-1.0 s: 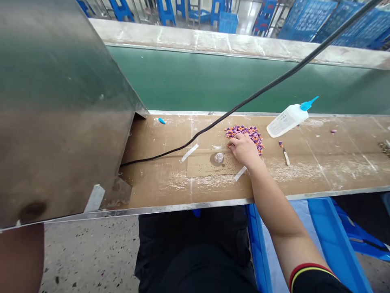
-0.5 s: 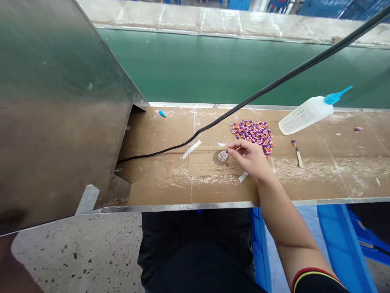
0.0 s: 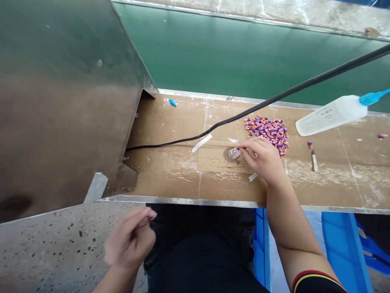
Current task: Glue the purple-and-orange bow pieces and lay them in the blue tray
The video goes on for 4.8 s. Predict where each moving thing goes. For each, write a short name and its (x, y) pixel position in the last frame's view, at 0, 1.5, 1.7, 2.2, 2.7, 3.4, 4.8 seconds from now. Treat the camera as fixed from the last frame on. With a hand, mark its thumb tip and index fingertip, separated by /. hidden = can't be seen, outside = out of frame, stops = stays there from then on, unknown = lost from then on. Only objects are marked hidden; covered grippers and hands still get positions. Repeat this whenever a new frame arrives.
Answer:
purple-and-orange bow piece: (238, 149) (241, 161) (227, 177) (234, 179) (226, 178) stops
small pink plastic piece: (150, 214) (222, 173) (220, 173) (222, 177) (221, 176) (224, 178) (227, 178)
left hand: (146, 211)/(148, 212) (222, 171)/(222, 168) (222, 171)/(224, 167) (223, 175)/(224, 171) (221, 176)/(221, 175) (226, 180)/(227, 177) (225, 183)/(225, 176)
right hand: (240, 148)/(236, 150) (243, 162)/(240, 163) (230, 179)/(228, 182) (237, 179)/(233, 178) (227, 181)/(225, 179) (227, 182)/(227, 181) (228, 182)/(230, 181)

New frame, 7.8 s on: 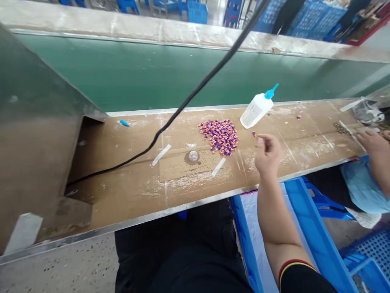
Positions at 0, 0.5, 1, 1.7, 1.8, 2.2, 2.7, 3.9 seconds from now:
purple-and-orange bow piece: hidden hidden (197, 149) (193, 151) (192, 151) (194, 154) (188, 165) (181, 179)
right hand: (260, 139)/(256, 139) (204, 136)/(203, 139) (196, 145)/(191, 146) (194, 151)/(192, 153) (193, 151)/(192, 153) (193, 153)/(193, 155) (188, 165)/(188, 167) (183, 182)/(178, 179)

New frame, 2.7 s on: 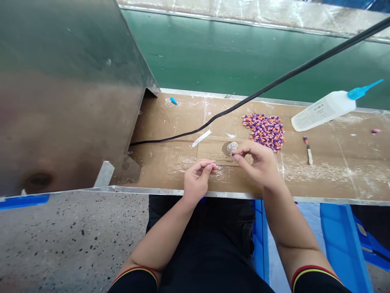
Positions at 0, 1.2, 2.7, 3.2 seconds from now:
purple-and-orange bow piece: (233, 154) (222, 167) stops
small pink plastic piece: (214, 167) (218, 165) (221, 166) (223, 166)
left hand: (213, 162)/(215, 164) (218, 164)/(217, 166) (220, 169)/(223, 167) (220, 170)/(224, 168)
right hand: (234, 154)/(232, 156) (223, 170)/(220, 166) (224, 171)/(222, 168) (225, 170)/(223, 169)

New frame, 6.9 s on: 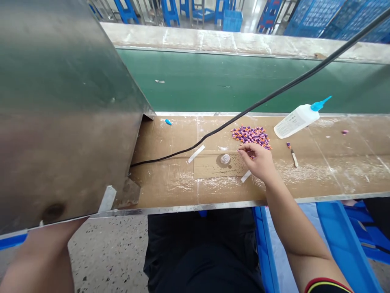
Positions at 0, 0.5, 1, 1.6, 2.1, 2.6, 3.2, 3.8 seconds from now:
purple-and-orange bow piece: (239, 149) (225, 155) (225, 156) (220, 178) (225, 177) (221, 177) (222, 178) (224, 177)
small pink plastic piece: hidden hidden (171, 212) (215, 177) (218, 177) (218, 176) (219, 177) (223, 176)
right hand: (239, 151)/(237, 152) (228, 155)/(224, 158) (230, 156)/(226, 159) (223, 180)/(221, 180) stops

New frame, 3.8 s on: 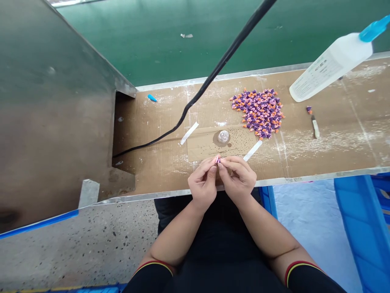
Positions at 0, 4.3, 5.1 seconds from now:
small pink plastic piece: hidden (97, 230) (198, 165)
left hand: (215, 165)/(219, 158) (117, 222)/(106, 223) (198, 164)/(202, 152)
right hand: (220, 164)/(217, 163) (229, 129)/(227, 131) (224, 132)/(222, 136)

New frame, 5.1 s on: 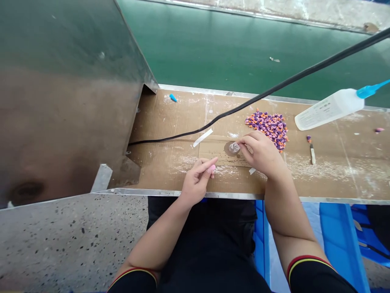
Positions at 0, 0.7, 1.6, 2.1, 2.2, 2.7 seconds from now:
purple-and-orange bow piece: (238, 143) (221, 171) (218, 170) (219, 169) (220, 170) (222, 170)
left hand: (213, 167)/(219, 157) (214, 168)/(215, 165) (216, 170)/(214, 168) (216, 170)/(218, 169) (216, 170)/(219, 169) (216, 174)/(223, 169)
right hand: (239, 143)/(235, 146) (225, 174)/(220, 171) (220, 172)/(218, 170) (220, 172)/(220, 170) stops

